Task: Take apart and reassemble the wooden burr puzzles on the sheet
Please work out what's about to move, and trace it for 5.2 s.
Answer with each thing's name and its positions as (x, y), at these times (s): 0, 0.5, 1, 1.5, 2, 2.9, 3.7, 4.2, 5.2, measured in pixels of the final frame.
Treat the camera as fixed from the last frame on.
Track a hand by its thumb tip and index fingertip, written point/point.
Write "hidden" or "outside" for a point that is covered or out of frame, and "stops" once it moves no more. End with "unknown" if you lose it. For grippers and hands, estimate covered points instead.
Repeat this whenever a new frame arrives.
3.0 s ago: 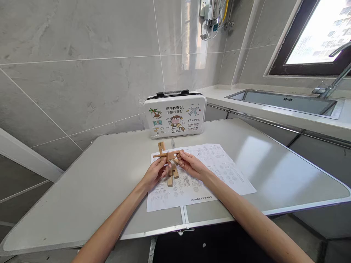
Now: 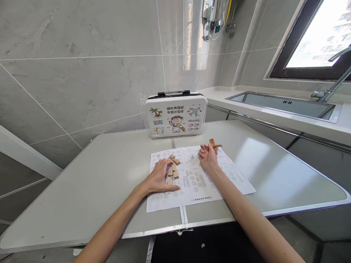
light notched wooden puzzle piece: (175, 159) (175, 159) (177, 153) (170, 160) (169, 159) (165, 153) (170, 158) (169, 161) (171, 157)
light notched wooden puzzle piece: (170, 172) (168, 173) (167, 168) (167, 170) (167, 170) (168, 173) (174, 155) (173, 159) (172, 156)
left hand: (179, 190)/(176, 165) (176, 183)/(171, 167) (175, 176)/(170, 161) (163, 157)/(167, 164) (163, 155)/(167, 158) (160, 152)/(162, 154) (170, 161)/(168, 158) (171, 164)/(172, 159) (174, 166)/(171, 156)
right hand: (207, 140)/(206, 147) (176, 164)/(176, 161) (178, 155)/(178, 154) (175, 162)/(171, 160) (172, 169)/(171, 164) (169, 179)/(164, 168) (173, 160)/(179, 154) (173, 158)/(179, 155) (174, 159)/(175, 155)

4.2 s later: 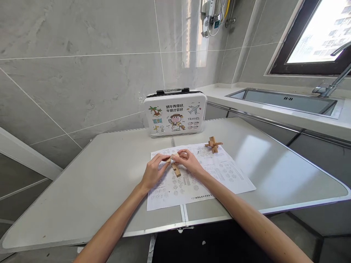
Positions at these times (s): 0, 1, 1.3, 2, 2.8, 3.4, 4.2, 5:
light notched wooden puzzle piece: (168, 160) (170, 156) (169, 157) (162, 155) (166, 156) (167, 159) stops
light notched wooden puzzle piece: (172, 158) (171, 155) (170, 157) (163, 155) (168, 156) (168, 157) (167, 158) hidden
light notched wooden puzzle piece: (176, 169) (176, 169) (176, 169) (178, 166) (173, 159) (172, 161) (169, 162) hidden
left hand: (171, 162)/(172, 158) (173, 165)/(171, 155) (175, 167)/(170, 153) (169, 159)/(164, 151) (175, 165)/(168, 153) (175, 167)/(168, 154) (175, 168)/(167, 154) (165, 158)/(169, 155)
right hand: (172, 157)/(179, 154) (174, 157)/(175, 154) (174, 157)/(174, 154) (174, 168)/(174, 167) (173, 159)/(177, 158) (172, 161)/(176, 158) (171, 160)/(174, 159) (170, 162)/(172, 161)

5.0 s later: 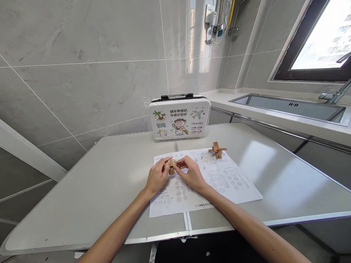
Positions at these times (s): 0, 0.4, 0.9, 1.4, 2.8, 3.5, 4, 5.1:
light notched wooden puzzle piece: (172, 165) (171, 164) (171, 165) (172, 166) (173, 167) (204, 151) stops
left hand: (169, 163)/(173, 159) (170, 165)/(173, 158) (177, 173)/(172, 159) (179, 173)/(173, 159) (180, 175)/(178, 158) (176, 168)/(175, 166) (177, 169)/(177, 170) (177, 169)/(176, 172)
right hand: (174, 167)/(176, 166) (175, 166)/(176, 165) (176, 164)/(177, 163) (177, 163)/(178, 163) (177, 162)/(183, 171) (201, 146)/(200, 155) (180, 162)/(182, 164) (177, 169)/(179, 173)

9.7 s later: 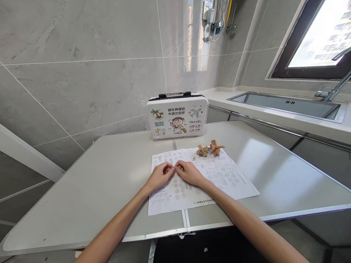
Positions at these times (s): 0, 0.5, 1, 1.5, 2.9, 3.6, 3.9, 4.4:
light notched wooden puzzle piece: (203, 150) (203, 150) (203, 150) (203, 150) (171, 163) (171, 165) (171, 164) (168, 162)
left hand: (176, 168)/(174, 172) (176, 168)/(174, 172) (176, 169)/(174, 172) (175, 169)/(175, 172) (175, 168)/(175, 162) (177, 173)/(173, 162) (178, 172)/(172, 162) (175, 166)/(171, 158)
right hand: (176, 168)/(177, 172) (176, 168)/(177, 172) (177, 168)/(177, 172) (186, 152)/(186, 155) (176, 161)/(177, 163) (173, 170)/(174, 169) (174, 170)/(175, 166) (173, 166)/(173, 161)

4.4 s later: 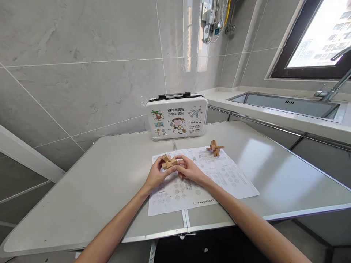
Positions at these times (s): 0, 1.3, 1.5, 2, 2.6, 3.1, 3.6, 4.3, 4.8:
dark wooden cross burr puzzle: (215, 148) (215, 148) (215, 148) (215, 148) (215, 148) (215, 148) (215, 148) (216, 149) (192, 143)
light notched wooden puzzle piece: (168, 162) (170, 162) (171, 163) (163, 159) (165, 165) (166, 169) (165, 169) (165, 167) hidden
light notched wooden puzzle piece: hidden hidden hidden (173, 152) (174, 160) hidden hidden hidden hidden
left hand: (175, 167)/(171, 159) (176, 168)/(173, 160) (177, 169)/(174, 160) (170, 162)/(163, 157) (173, 170)/(165, 162) (176, 172)/(170, 160) (173, 169)/(169, 162) (170, 166)/(169, 161) (171, 164)/(170, 159)
right hand: (173, 167)/(173, 161) (173, 169)/(170, 165) (173, 168)/(171, 166) (177, 159)/(176, 160) (179, 162)/(181, 165) (175, 166)/(175, 167) (177, 161)/(176, 165) (210, 142)/(204, 148) (191, 144)/(189, 152)

